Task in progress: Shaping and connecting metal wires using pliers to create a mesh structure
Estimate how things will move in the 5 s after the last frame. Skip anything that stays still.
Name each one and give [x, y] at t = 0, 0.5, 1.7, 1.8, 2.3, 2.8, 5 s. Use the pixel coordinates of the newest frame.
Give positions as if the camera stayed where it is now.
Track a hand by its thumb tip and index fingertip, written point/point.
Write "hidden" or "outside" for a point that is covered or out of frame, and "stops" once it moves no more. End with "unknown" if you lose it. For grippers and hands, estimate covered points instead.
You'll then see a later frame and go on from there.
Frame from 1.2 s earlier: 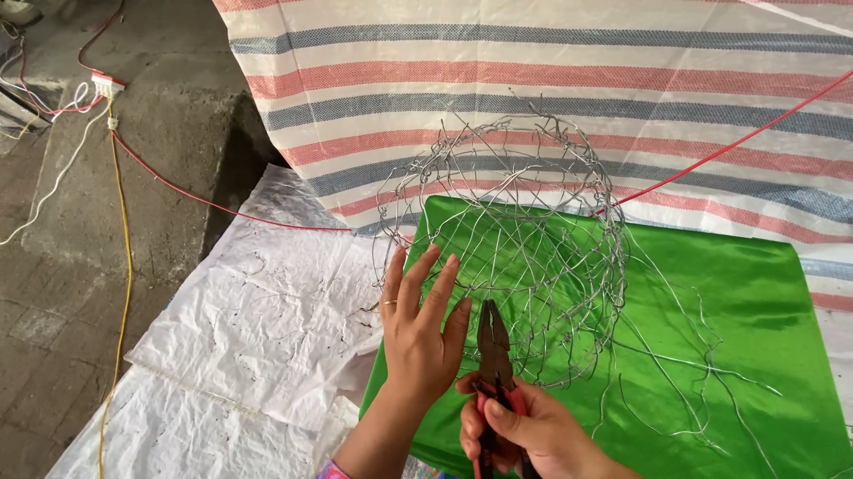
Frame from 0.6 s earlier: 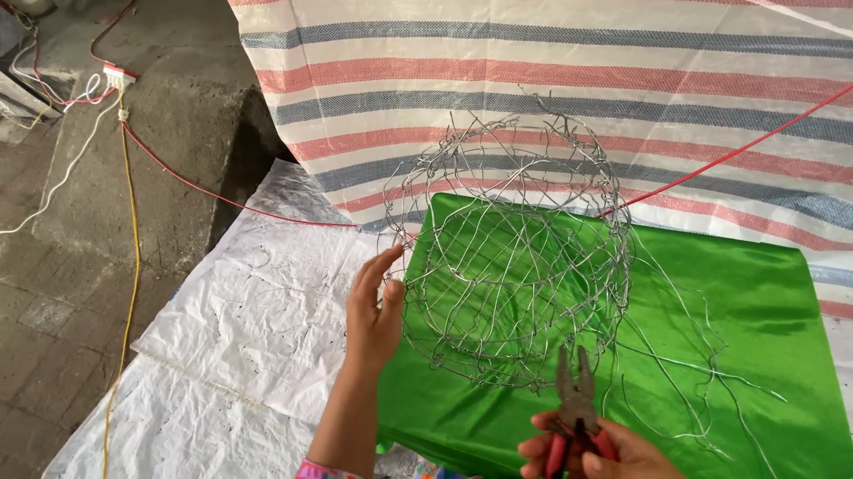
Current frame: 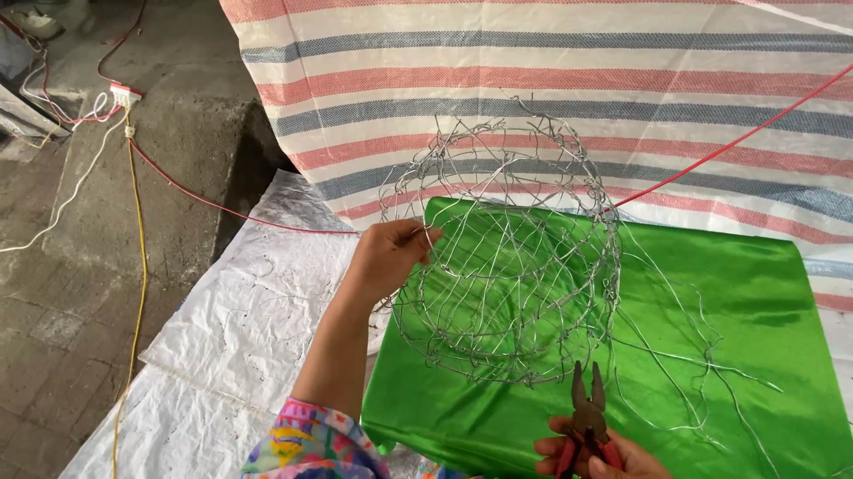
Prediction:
red-handled pliers: [588, 426] [596, 429] [563, 447] [556, 449] [573, 446] [539, 402] [556, 444]
wire mesh basket: [500, 247] [508, 253] [503, 242] [507, 241] [515, 259] [521, 259] [514, 254]
left hand: [435, 234]/[437, 245] [434, 233]/[444, 238] [432, 290]/[440, 271] [447, 298]/[447, 274] [493, 328]/[490, 295] [491, 354]/[479, 303] [451, 355]/[443, 332]
right hand: [591, 465]/[555, 424] [598, 467]/[564, 426] [569, 447]/[531, 444] [566, 437]/[524, 446] [577, 430]/[536, 444] [567, 441]/[507, 425] outside/[517, 461]

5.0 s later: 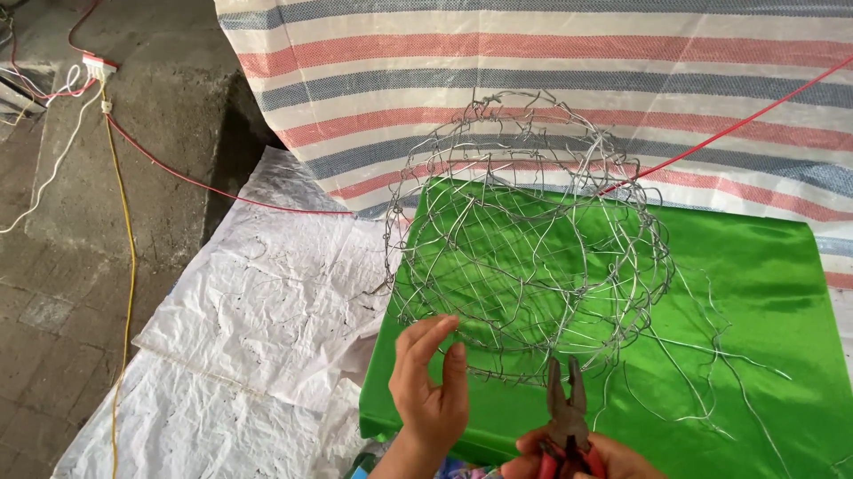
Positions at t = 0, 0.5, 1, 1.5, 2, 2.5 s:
red-handled pliers: [568, 430] [572, 429] [577, 428] [581, 428] [560, 402] [521, 375]
wire mesh basket: [528, 236] [528, 236] [540, 234] [544, 140] [526, 137] [538, 139]
left hand: [461, 345]/[453, 321] [453, 323]/[432, 304] [428, 280]/[430, 261] [428, 161]/[432, 147] [440, 183]/[445, 161] [469, 173]/[479, 137]

